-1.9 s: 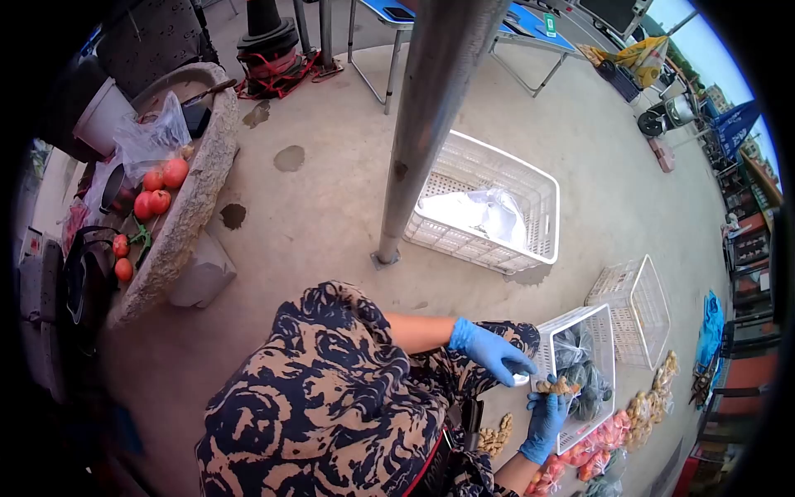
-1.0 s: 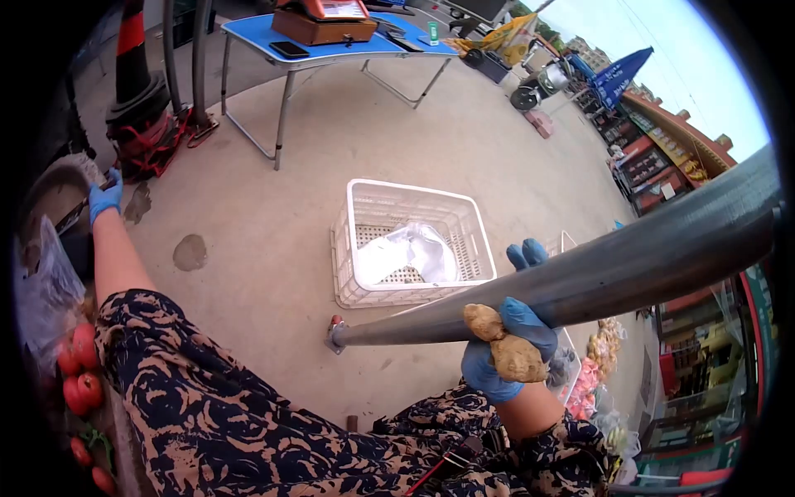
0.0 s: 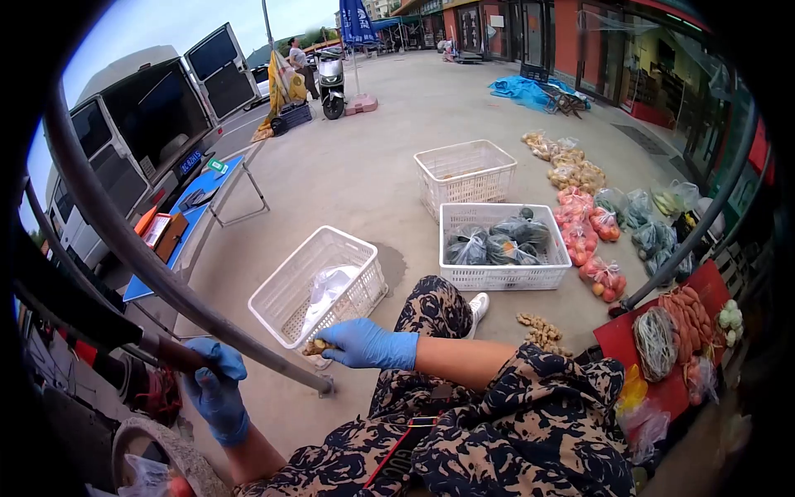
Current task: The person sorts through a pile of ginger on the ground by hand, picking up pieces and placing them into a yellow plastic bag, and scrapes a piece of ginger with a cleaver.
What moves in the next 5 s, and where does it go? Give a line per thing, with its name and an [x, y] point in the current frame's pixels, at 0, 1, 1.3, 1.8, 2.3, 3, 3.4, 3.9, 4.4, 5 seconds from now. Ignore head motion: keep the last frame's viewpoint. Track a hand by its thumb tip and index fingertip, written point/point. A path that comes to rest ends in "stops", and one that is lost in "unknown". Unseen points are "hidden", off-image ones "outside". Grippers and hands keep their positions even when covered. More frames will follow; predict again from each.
long dark cleaver with wooden handle: [84, 318] [628, 251] [634, 278] [639, 284] [624, 301] [523, 270] [511, 270] [509, 280] [540, 286] [515, 286]
branched knobby ginger piece: [317, 347] [569, 323] [571, 324] [527, 301] [525, 300] [525, 304] [524, 305] [511, 320] [515, 308] [521, 315]
left hand: [204, 375]/[212, 344] [564, 309]/[564, 320] [566, 322]/[563, 330] [530, 302]/[533, 296] [526, 307]/[529, 298] [521, 298]/[528, 297] [515, 303]/[524, 307] [508, 309]/[516, 315] [516, 303]/[521, 310] [514, 310]/[517, 319]
right hand: [327, 353]/[321, 339] [571, 317]/[569, 317] [573, 315]/[576, 314] [624, 329]/[626, 333] [599, 349]/[594, 356] [528, 328]/[533, 334] [518, 325]/[524, 327] [517, 332]/[522, 335] [538, 340]/[538, 347] [524, 337]/[528, 340]

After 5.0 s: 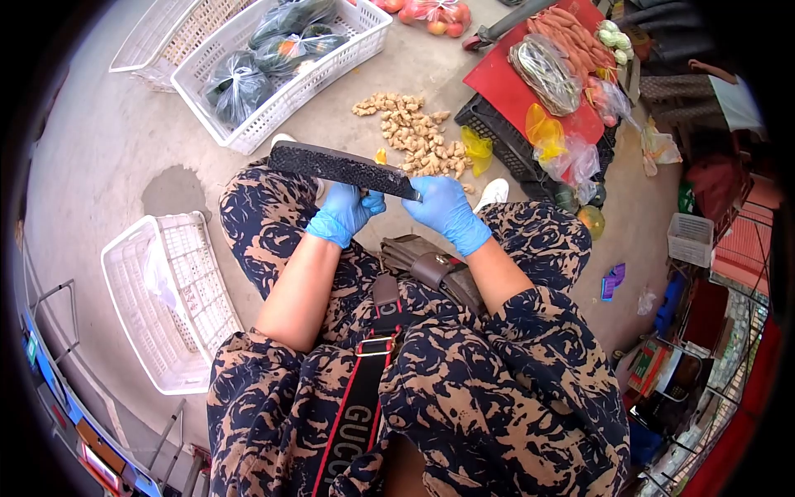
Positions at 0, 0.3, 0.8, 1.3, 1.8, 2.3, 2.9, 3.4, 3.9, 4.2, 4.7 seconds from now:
long dark cleaver with wooden handle: [350, 170] [434, 166] [343, 177] [342, 177] [415, 122] [434, 96] [441, 94] [432, 104] [473, 110] [446, 102] [463, 107]
branched knobby ginger piece: [376, 162] [372, 174] [382, 161] [383, 161] [384, 171] [394, 166] [404, 173] [398, 167] [376, 148] [392, 158] [425, 156]
left hand: [361, 161]/[376, 173] [364, 157]/[381, 175] [367, 163]/[380, 176] [367, 162]/[382, 175] [373, 158]/[387, 160] [395, 180]/[394, 159] [388, 170]/[397, 162] [389, 175]/[392, 157] [373, 155]/[377, 140] [381, 157]/[389, 146] [405, 170]/[407, 166]
right hand: [407, 197]/[413, 193] [447, 197]/[451, 208] [400, 205]/[409, 199] [399, 202]/[409, 196] [422, 176]/[418, 190] [411, 155]/[408, 159] [420, 156]/[409, 156] [415, 165]/[408, 167] [445, 162]/[438, 157] [427, 163]/[419, 156] [446, 161]/[443, 161]

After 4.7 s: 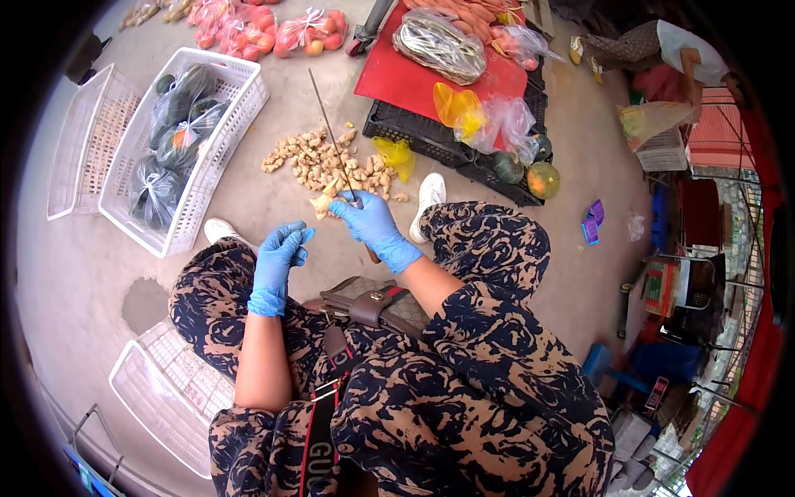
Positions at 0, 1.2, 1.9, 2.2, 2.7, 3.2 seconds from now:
long dark cleaver with wooden handle: [333, 139] [509, 80] [508, 88] [504, 87] [506, 86] [499, 72]
branched knobby ginger piece: [324, 201] [402, 97] stops
elongated ginger piece: [347, 137] [347, 137] [347, 137] [347, 137] [347, 137] [338, 101]
pile of ginger: [325, 163] [325, 163] [329, 144] [336, 130] stops
left hand: [298, 234]/[303, 226] [394, 184]/[401, 178] [347, 190]/[349, 180] [395, 198]/[398, 194] [367, 177]/[369, 178] [340, 104]/[340, 108]
right hand: [336, 204]/[337, 203] [482, 115]/[476, 115] [483, 117]/[478, 121] [482, 116]/[475, 121] [484, 115]/[476, 122] [471, 112]/[461, 118]

